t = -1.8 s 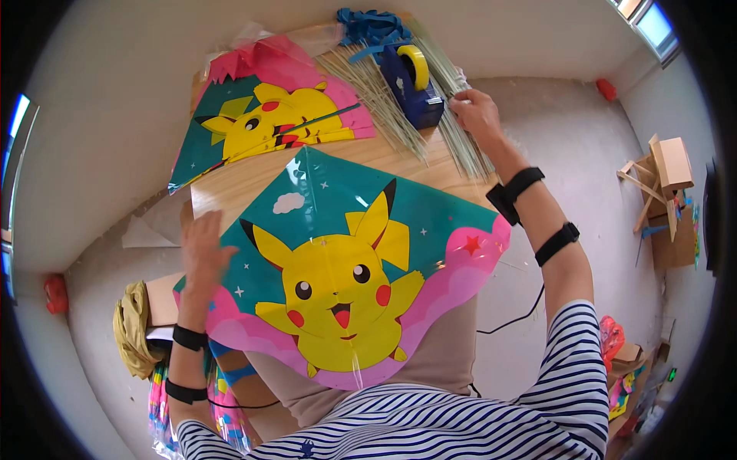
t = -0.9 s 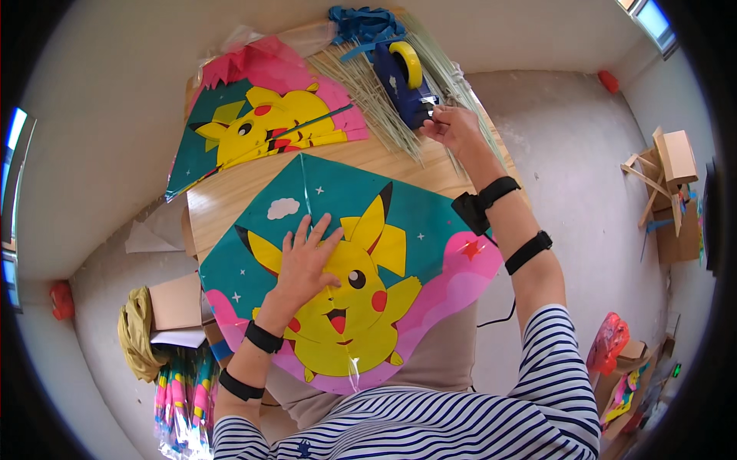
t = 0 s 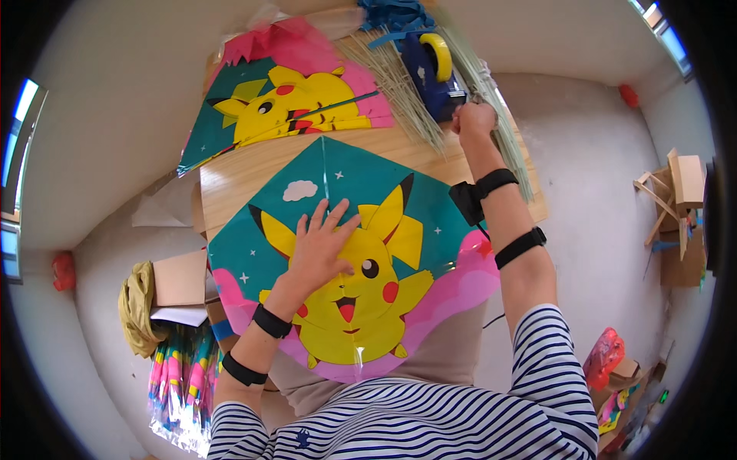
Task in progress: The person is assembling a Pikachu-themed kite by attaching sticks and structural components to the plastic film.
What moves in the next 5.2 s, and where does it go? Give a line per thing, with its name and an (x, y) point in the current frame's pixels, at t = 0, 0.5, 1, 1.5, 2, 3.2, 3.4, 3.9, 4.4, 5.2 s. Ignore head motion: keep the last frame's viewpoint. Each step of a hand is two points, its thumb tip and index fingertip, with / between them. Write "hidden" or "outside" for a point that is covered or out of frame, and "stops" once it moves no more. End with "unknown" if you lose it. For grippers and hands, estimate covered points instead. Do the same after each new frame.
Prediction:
Pikachu kite film: (346, 264) (341, 261) (333, 256) (319, 255) (319, 255) (322, 255) (319, 254) (321, 250) stops
left hand: (350, 271)/(360, 220) (304, 163)/(296, 150) (318, 134)/(323, 120) (324, 133)/(330, 114) (329, 132)/(335, 112) (327, 121)/(329, 120) (325, 119)/(327, 120) (327, 129)/(321, 134) (331, 134)/(327, 136) (330, 137)/(327, 139)
right hand: (468, 115)/(467, 114) (402, 119)/(404, 122) (343, 107)/(346, 105) (340, 102)/(335, 105) (339, 102)/(328, 107) (336, 108)/(339, 93) (330, 92)/(336, 80) (337, 113)/(333, 98) (335, 110)/(333, 110) (340, 125)/(339, 115)

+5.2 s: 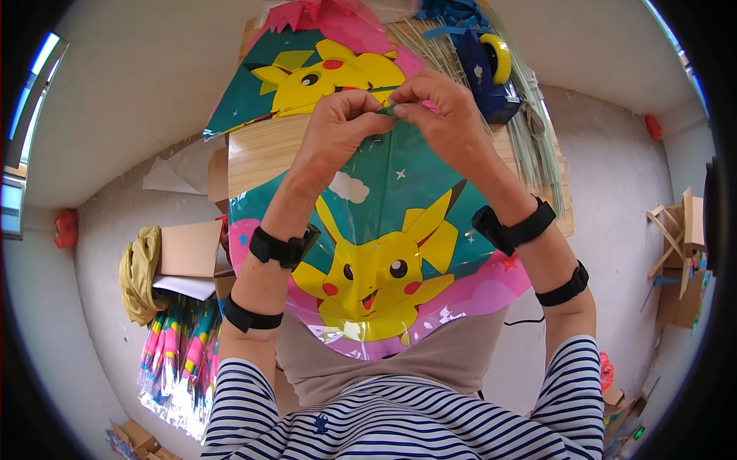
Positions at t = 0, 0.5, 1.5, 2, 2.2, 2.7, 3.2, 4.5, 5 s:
Pikachu kite film: (373, 246) (373, 247) (372, 248) (370, 248) (371, 248) (374, 258) (381, 251) (275, 258) (300, 239)
left hand: (390, 120)/(386, 122) (388, 111)/(387, 107) (369, 114)/(373, 107) (376, 120)/(377, 119) (375, 117)/(374, 121) (349, 173)/(344, 142) (441, 304)/(448, 263) (113, 175)/(117, 165) (144, 167)/(144, 155)
right hand: (402, 110)/(402, 98) (397, 115)/(401, 114) (392, 120)/(397, 118) (389, 120)/(396, 121) (387, 125)/(390, 127) (440, 143)/(446, 131) (529, 277)/(525, 280) (459, 236)/(457, 238) (452, 216)/(456, 218)

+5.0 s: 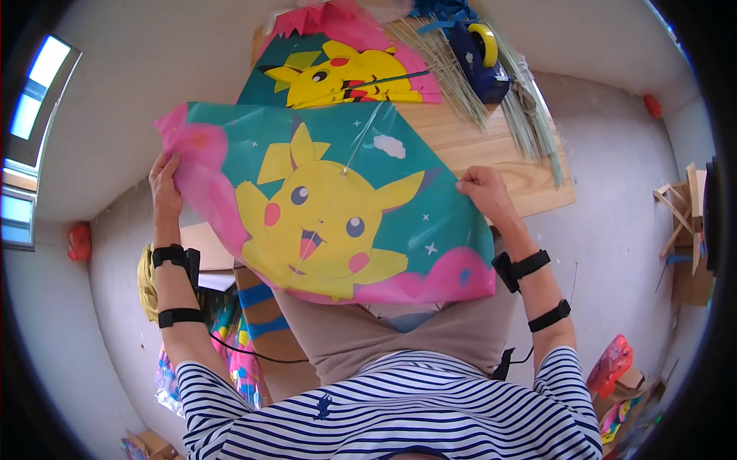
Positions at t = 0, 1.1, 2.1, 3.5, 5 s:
Pikachu kite film: (326, 209) (327, 183) (359, 180) stops
left hand: (177, 155)/(178, 145) (168, 173)/(167, 169) (306, 245)/(310, 234) (351, 197)/(338, 173) (268, 194)/(261, 195)
right hand: (460, 185)/(464, 187) (327, 227)/(318, 190) (332, 222)/(325, 203) (368, 212)/(362, 182) (432, 226)/(438, 198)

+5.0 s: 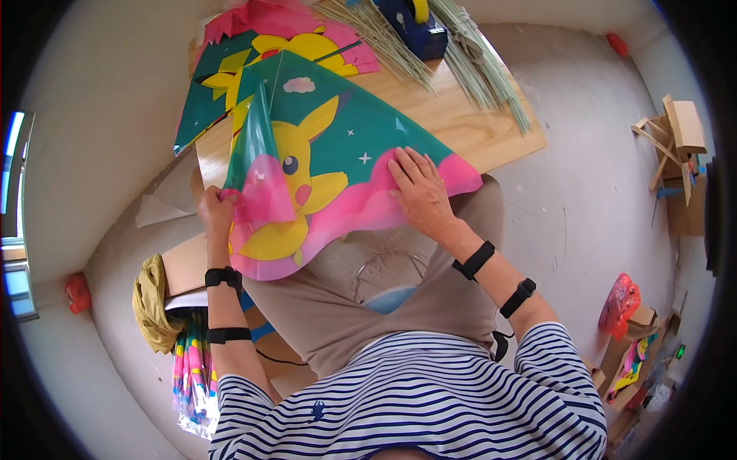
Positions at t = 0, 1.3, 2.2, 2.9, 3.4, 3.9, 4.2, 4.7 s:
Pikachu kite film: (317, 163) (309, 192) (296, 214) (308, 213) (305, 205) (304, 206) (302, 209) (304, 212)
left hand: (231, 197)/(224, 199) (253, 262)/(254, 254) (228, 282)/(233, 271) (277, 228)/(267, 204) (281, 214)/(272, 195) (303, 193)/(299, 178) (275, 194)/(271, 182) (304, 182)/(301, 170)
right hand: (394, 192)/(394, 162) (408, 165)/(387, 144) (394, 201)/(383, 173) (402, 179)/(405, 149) (423, 68)/(428, 65) (431, 64)/(435, 61) (431, 65)/(434, 62) (419, 135)/(415, 132)

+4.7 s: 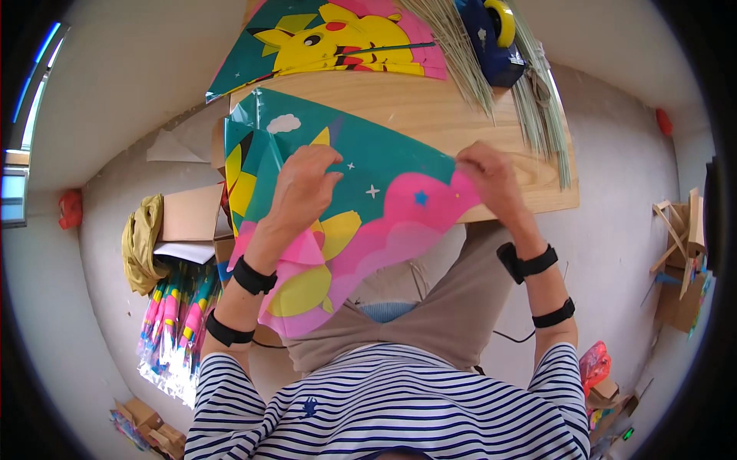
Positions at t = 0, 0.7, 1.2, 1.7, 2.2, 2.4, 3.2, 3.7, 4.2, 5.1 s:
Pikachu kite film: (328, 205) (337, 202) (345, 205) (357, 204) (358, 204) (357, 204) (347, 203) stops
thin bamboo stick: hidden (384, 144) (389, 142) (386, 143) (419, 153) (415, 150) (413, 149) (414, 149) (416, 150) (408, 148)
left hand: (336, 174)/(337, 160) (376, 149)/(379, 141) (384, 146)/(385, 141) (381, 147)/(384, 140) (412, 158)/(416, 153) (408, 155)/(412, 151) (405, 153)/(408, 146) (403, 151)/(403, 144) (410, 146)/(409, 144) (384, 144)/(387, 136)
right hand: (467, 161)/(465, 157) (490, 196)/(496, 194) (486, 197)/(496, 195) (457, 222)/(466, 199) (449, 226)/(459, 199) (448, 226)/(459, 199) (429, 208)/(457, 172) stops

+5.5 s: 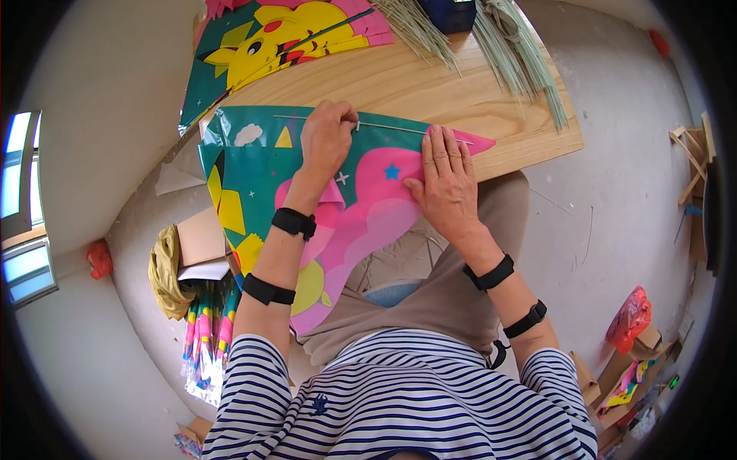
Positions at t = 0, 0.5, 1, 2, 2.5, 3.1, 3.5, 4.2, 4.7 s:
left hand: (350, 122)/(353, 120) (352, 123)/(351, 118) (354, 121)/(350, 118) (351, 123)/(346, 119) (351, 123)/(346, 119) (352, 123)/(347, 119) (352, 124)/(348, 119) (349, 122)/(345, 119) (305, 138)/(300, 123)

